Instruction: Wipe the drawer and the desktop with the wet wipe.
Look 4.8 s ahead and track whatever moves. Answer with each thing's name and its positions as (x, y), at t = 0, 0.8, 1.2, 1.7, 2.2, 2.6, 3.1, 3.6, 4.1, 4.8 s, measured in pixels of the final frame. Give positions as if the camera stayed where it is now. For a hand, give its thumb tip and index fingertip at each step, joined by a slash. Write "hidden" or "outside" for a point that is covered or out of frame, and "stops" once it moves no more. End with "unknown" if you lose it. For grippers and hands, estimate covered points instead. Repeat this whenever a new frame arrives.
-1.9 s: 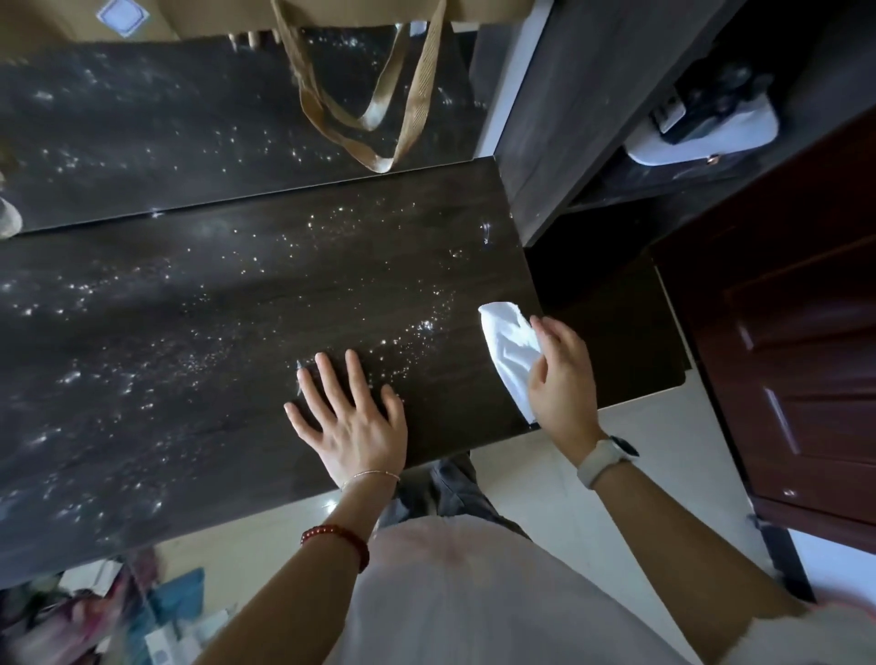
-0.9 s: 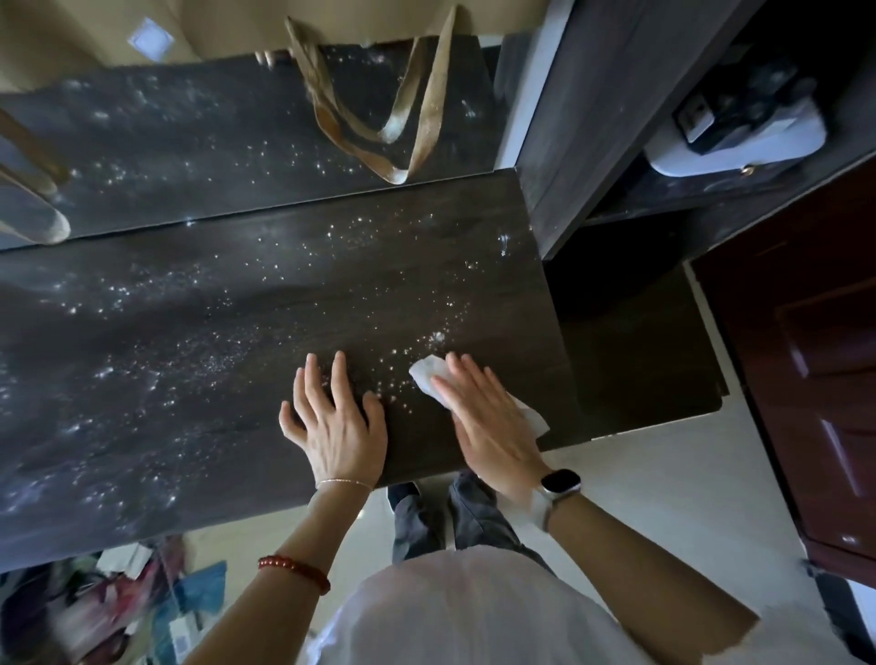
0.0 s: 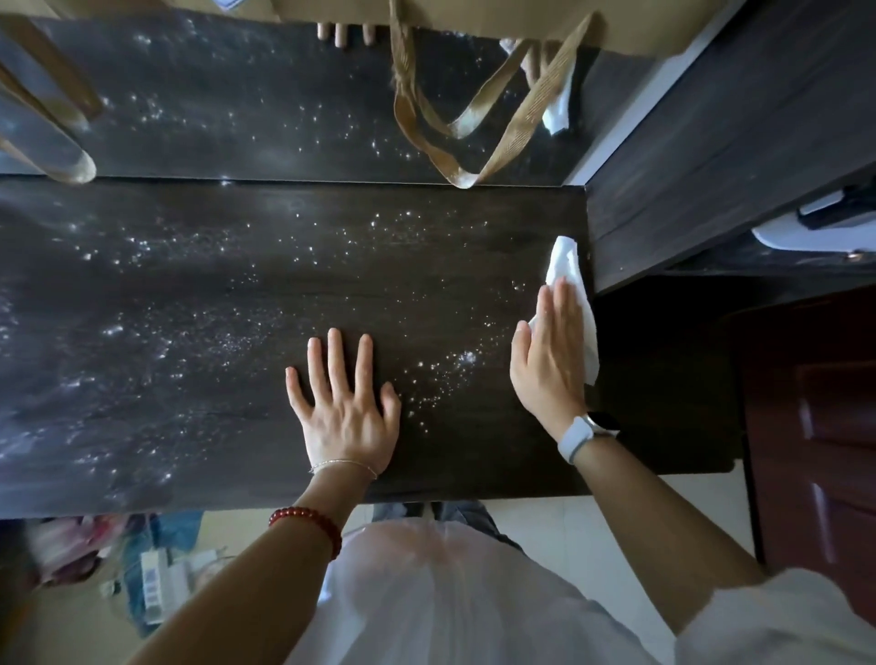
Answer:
white wet wipe: (571, 304) (545, 262) (442, 260) (461, 218) (485, 309) (473, 394) (402, 393) (408, 352) (435, 321) (352, 234)
left hand: (383, 386)/(359, 343) (381, 387)/(357, 344) (380, 385)/(357, 341) (380, 385)/(357, 341) (382, 385)/(358, 340) (367, 390)/(354, 338) (175, 378)/(141, 330) (166, 378)/(137, 331) (166, 377)/(142, 334) (160, 374)/(131, 326)
right hand: (525, 317)/(547, 291) (525, 274)/(525, 239) (432, 270)/(407, 241) (443, 246)/(433, 207) (481, 348)/(459, 308) (465, 435)/(445, 388) (372, 417)/(385, 372) (377, 364)/(398, 323) (404, 326)/(427, 290) (311, 235)/(339, 191)

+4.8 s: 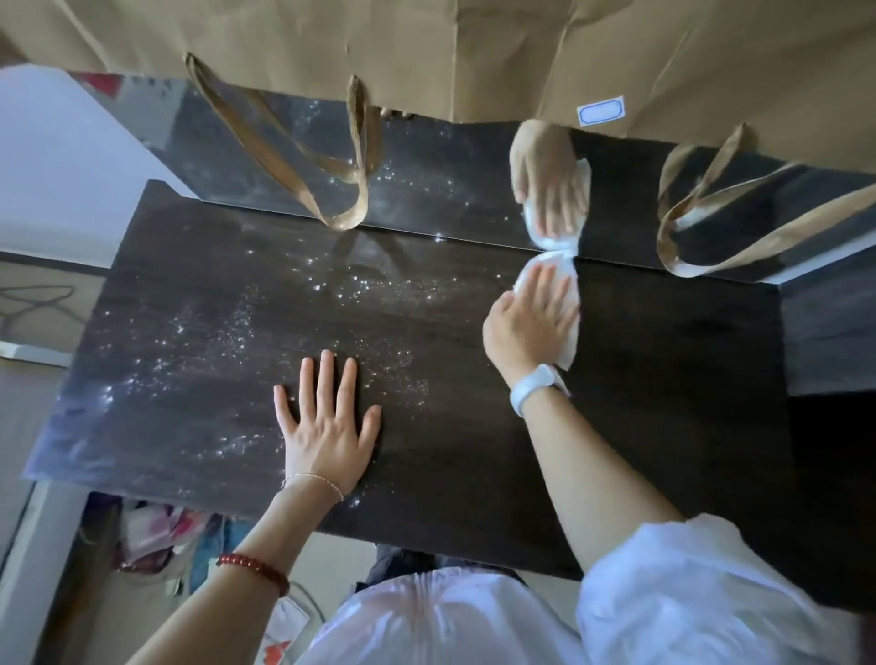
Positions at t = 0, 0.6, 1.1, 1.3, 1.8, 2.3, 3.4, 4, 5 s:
white wet wipe: (552, 302) (568, 301) (333, 256) (411, 273) (316, 328) (393, 381) (418, 490) (304, 433) (319, 327)
left hand: (374, 405)/(344, 355) (356, 384)/(347, 365) (237, 332)/(218, 292) (236, 335)/(220, 293) (239, 334)/(218, 291) (238, 333)/(219, 293) (159, 402)/(164, 361) (76, 412)/(63, 364) (109, 327)/(104, 285)
right hand: (514, 297)/(545, 262) (534, 293)/(564, 263) (306, 261)/(310, 231) (386, 274)/(398, 241) (298, 364)/(290, 323) (374, 413)/(372, 368) (378, 492)/(424, 464) (272, 433)/(317, 404) (292, 325)/(331, 299)

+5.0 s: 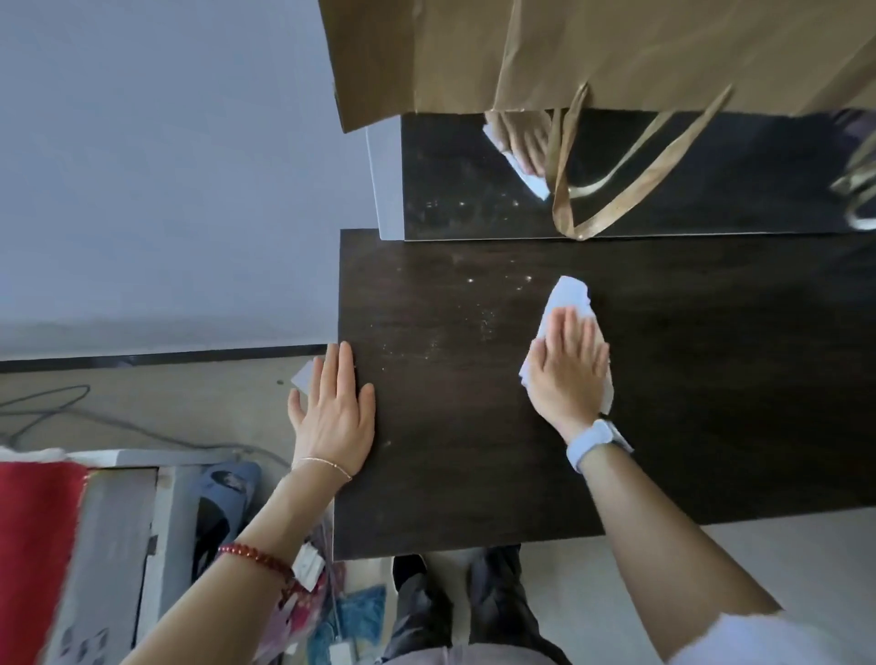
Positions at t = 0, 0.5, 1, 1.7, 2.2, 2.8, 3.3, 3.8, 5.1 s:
white wet wipe: (568, 336) (588, 297) (547, 280) (443, 277) (361, 324) (379, 517) (369, 457) (376, 469) (411, 510)
left hand: (365, 380)/(339, 340) (366, 345)/(340, 308) (365, 343)/(341, 308) (362, 343)/(338, 305) (291, 367)/(272, 346) (310, 497)/(313, 465) (393, 463)/(370, 414) (432, 466)/(406, 416) (426, 525)/(403, 471)
right hand: (545, 339)/(565, 309) (561, 298)/(586, 273) (528, 278)/(538, 249) (418, 290)/(412, 249) (360, 354)/(333, 327) (420, 459)/(389, 463) (537, 482)/(534, 434) (541, 484)/(533, 433) (598, 488)/(592, 440)

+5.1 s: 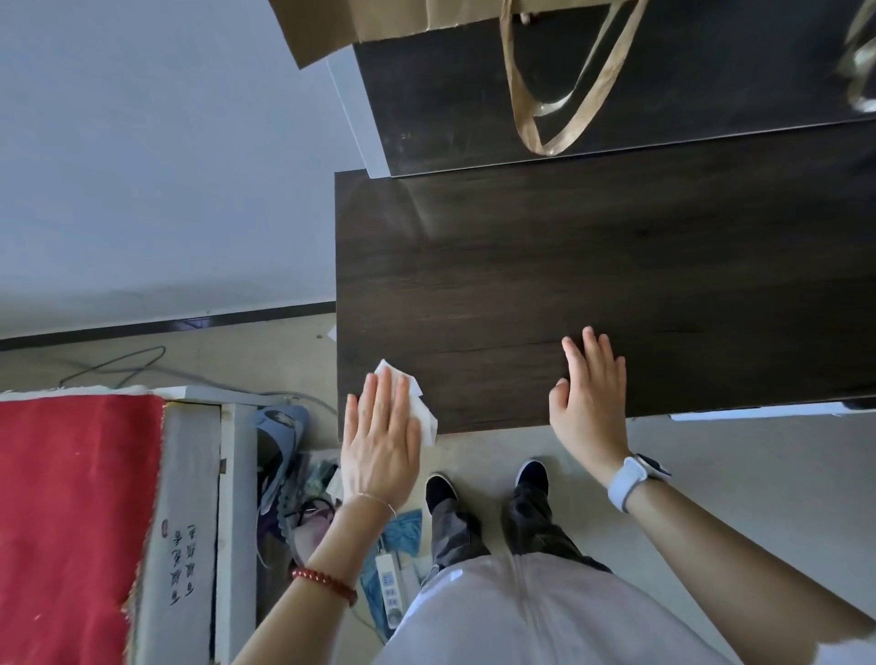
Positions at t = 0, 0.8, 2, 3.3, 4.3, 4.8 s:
white wet wipe: (398, 402) (488, 381) (488, 232) (843, 197) outside (653, 378)
left hand: (410, 411)/(393, 373) (509, 404)/(496, 365) (507, 242)/(481, 208) (864, 213)/(845, 170) outside (682, 397)/(640, 363)
right hand: (567, 382)/(566, 344) (615, 382)/(606, 346) (672, 352)/(682, 312) outside outside (871, 384)/(849, 354)

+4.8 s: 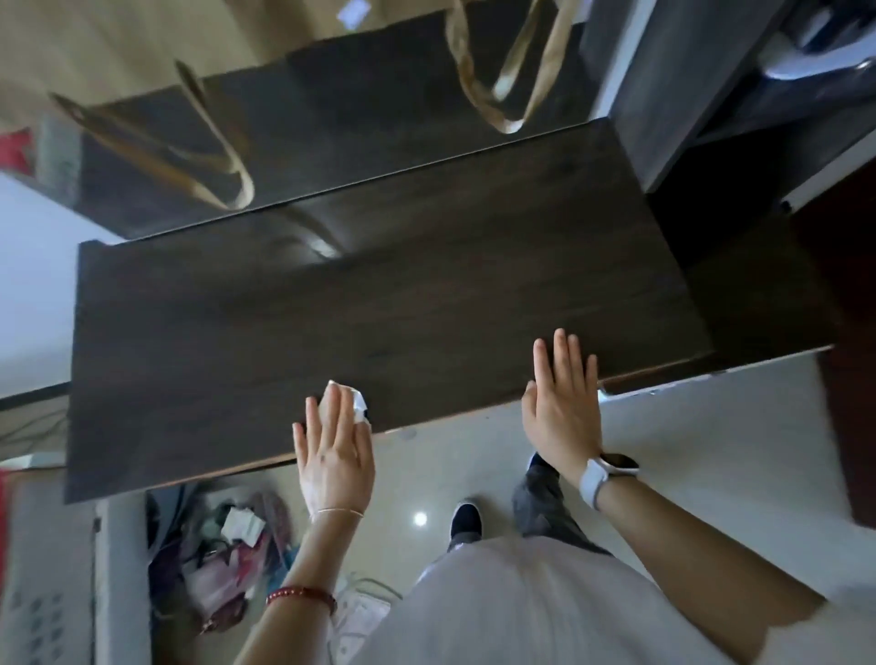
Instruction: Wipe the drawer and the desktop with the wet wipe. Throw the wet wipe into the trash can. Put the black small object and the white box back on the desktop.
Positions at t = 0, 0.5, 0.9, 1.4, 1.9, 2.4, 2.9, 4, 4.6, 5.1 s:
white wet wipe: (345, 404) (118, 462) (235, 443) (664, 540) outside outside outside hidden hidden hidden
left hand: (359, 420)/(347, 389) (129, 462)/(100, 446) (247, 455)/(236, 422) (682, 526)/(661, 526) outside outside outside outside (604, 495)/(567, 439) outside/(862, 81)
right hand: (534, 384)/(539, 354) (409, 444)/(410, 402) (416, 450)/(402, 405) (689, 581)/(697, 538) outside outside outside outside (832, 458)/(795, 411) outside

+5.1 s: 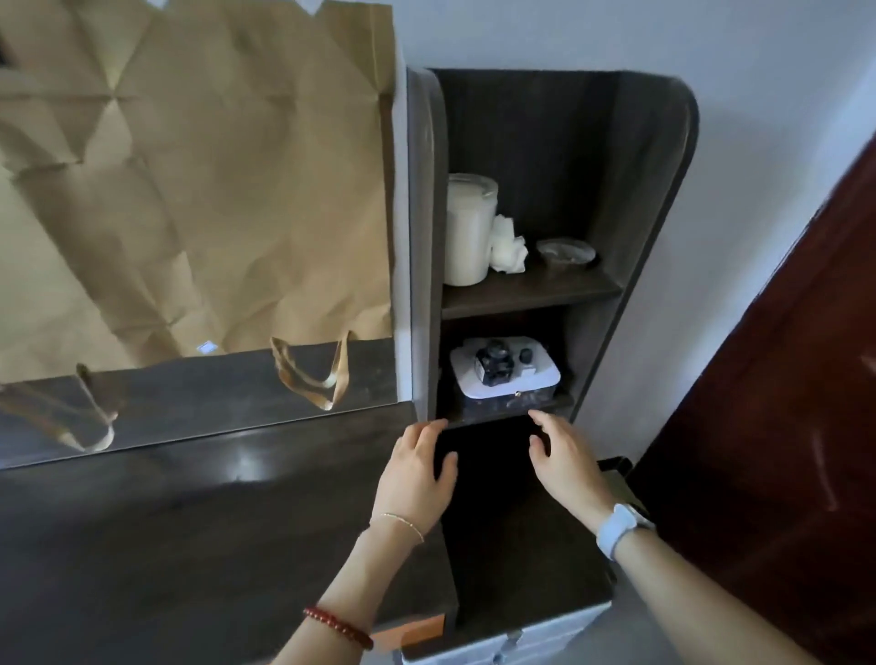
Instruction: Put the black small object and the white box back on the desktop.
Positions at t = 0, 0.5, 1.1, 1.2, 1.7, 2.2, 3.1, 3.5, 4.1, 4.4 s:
black faceted bottle: (494, 363) (496, 361) (413, 455) (365, 463) (357, 428) (362, 417) (370, 418) stops
small black-capped glass bottle: (526, 362) (525, 359) (478, 465) (433, 474) (384, 418) (385, 414) (405, 410) (405, 410) (405, 410) hidden
small translucent plastic box: (498, 343) (498, 343) (498, 343) (498, 343) hidden hidden (495, 348) (492, 353) (536, 531) (509, 534)
left hand: (451, 451)/(442, 418) (506, 383)/(475, 340) (427, 474)/(408, 430) (380, 483)/(362, 443) (361, 443)/(350, 412) (361, 431)/(348, 399) (486, 422)/(473, 402) (493, 423)/(479, 381) (481, 431)/(476, 387) (481, 429)/(474, 385)
right hand: (532, 435)/(530, 408) (523, 371)/(519, 342) (467, 481)/(465, 455) (425, 490)/(420, 463) (398, 426)/(386, 413) (396, 426)/(389, 395) (519, 359)/(517, 335) (506, 361)/(510, 345) (562, 571)/(555, 531) (528, 533)/(518, 509)

